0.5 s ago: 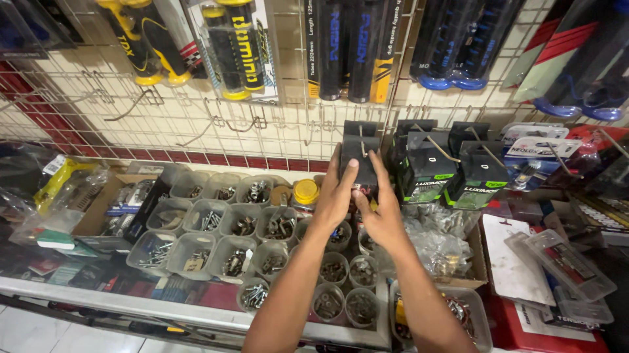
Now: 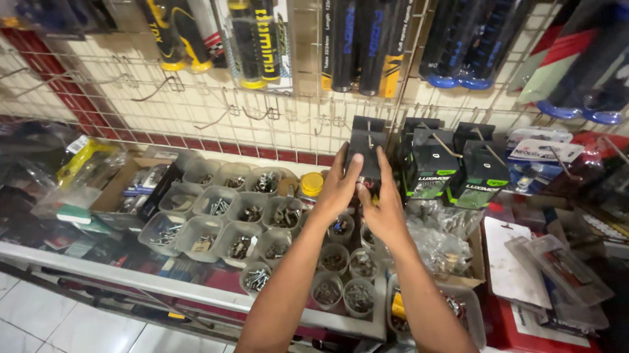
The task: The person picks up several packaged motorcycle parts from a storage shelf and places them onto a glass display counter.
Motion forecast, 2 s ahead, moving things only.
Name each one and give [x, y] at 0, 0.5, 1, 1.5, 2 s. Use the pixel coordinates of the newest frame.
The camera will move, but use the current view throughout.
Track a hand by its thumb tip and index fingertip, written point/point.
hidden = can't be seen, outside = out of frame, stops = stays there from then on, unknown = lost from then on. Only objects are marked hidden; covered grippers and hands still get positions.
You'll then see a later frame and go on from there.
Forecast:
left hand: [359, 156]/[348, 141] [362, 185]/[342, 161] [358, 279]/[336, 252] outside outside
right hand: [361, 188]/[381, 148] [370, 209]/[393, 167] [379, 285]/[371, 257] outside outside

